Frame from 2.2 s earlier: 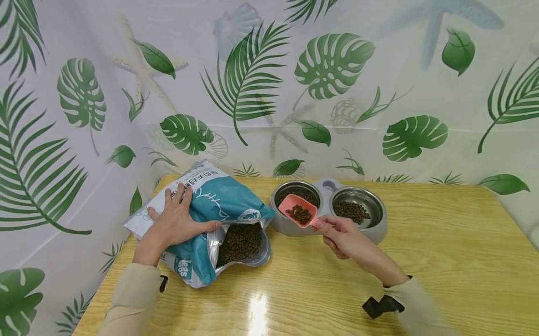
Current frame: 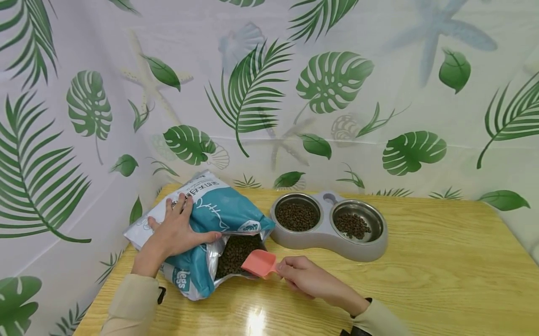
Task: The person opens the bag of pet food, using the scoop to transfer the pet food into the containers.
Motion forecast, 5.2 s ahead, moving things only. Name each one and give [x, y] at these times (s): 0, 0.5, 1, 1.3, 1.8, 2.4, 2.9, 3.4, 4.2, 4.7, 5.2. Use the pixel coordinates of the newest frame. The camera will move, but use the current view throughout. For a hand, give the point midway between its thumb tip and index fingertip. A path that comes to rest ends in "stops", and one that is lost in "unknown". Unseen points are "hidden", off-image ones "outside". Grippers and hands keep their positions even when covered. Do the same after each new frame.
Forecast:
pink plastic scoop: [261, 264] [253, 261] [251, 261] [256, 259] [257, 241] [341, 219] [369, 221] [373, 221] [327, 226] [269, 267] [241, 268]
right hand: [286, 264] [271, 260] [276, 264] [280, 262] [288, 250] [354, 225] [376, 224] [379, 228] [347, 237] [297, 269] [273, 262]

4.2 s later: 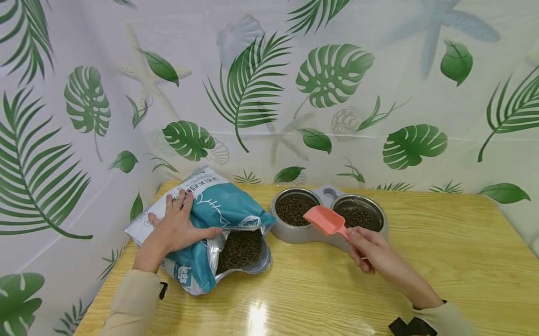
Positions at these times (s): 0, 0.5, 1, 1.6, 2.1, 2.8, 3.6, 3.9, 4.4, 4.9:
pink plastic scoop: [327, 221] [270, 262] [242, 263] [251, 255] [251, 252] [254, 244] [321, 218] [358, 215] [371, 214] [373, 212]
right hand: [348, 232] [297, 264] [273, 257] [274, 255] [275, 254] [282, 251] [340, 226] [371, 220] [380, 220] [381, 222]

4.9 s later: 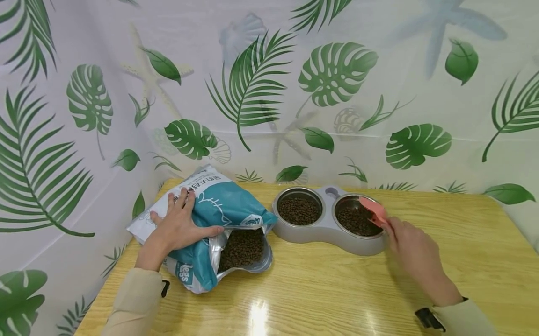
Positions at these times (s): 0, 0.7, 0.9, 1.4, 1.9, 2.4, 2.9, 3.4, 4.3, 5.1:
pink plastic scoop: [376, 212] [324, 230] [296, 249] [267, 260] [261, 256] [258, 257] [258, 255] [253, 247] [366, 214] [374, 214]
right hand: [383, 222] [348, 240] [323, 255] [289, 260] [282, 255] [279, 257] [283, 257] [285, 251] [377, 221] [382, 223]

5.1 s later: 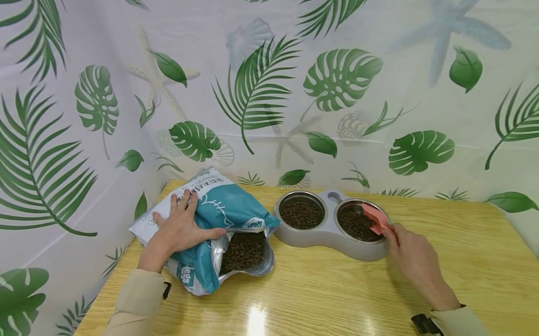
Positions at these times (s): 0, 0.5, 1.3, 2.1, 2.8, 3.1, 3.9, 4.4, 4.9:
pink plastic scoop: [376, 219] [379, 212] [286, 259] [271, 263] [261, 263] [260, 261] [257, 248] [293, 233] [368, 219]
right hand: [384, 228] [386, 224] [314, 264] [289, 259] [279, 260] [281, 261] [286, 254] [315, 239] [377, 225]

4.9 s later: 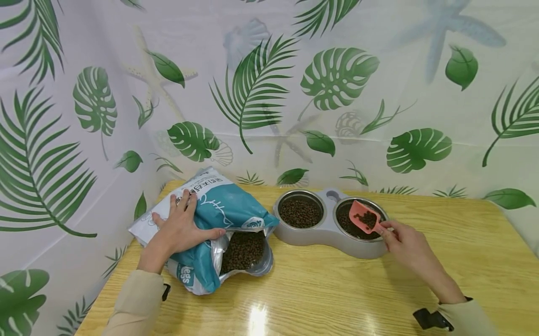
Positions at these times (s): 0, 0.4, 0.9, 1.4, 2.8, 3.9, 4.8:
pink plastic scoop: [366, 217] [375, 217] [370, 211] [295, 250] [257, 259] [269, 242] [368, 216]
right hand: [375, 223] [382, 226] [377, 222] [315, 254] [273, 262] [294, 250] [376, 219]

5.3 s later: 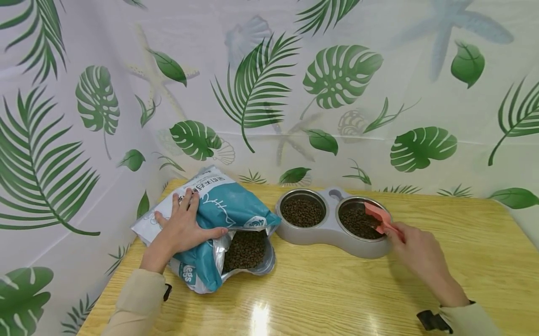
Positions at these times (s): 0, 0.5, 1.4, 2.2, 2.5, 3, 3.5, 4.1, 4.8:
pink plastic scoop: [380, 217] [368, 214] [251, 266] [260, 255] [259, 254] [261, 256] [259, 240] [342, 215] [375, 216]
right hand: [384, 226] [375, 223] [284, 260] [279, 257] [278, 256] [285, 258] [287, 249] [357, 222] [383, 223]

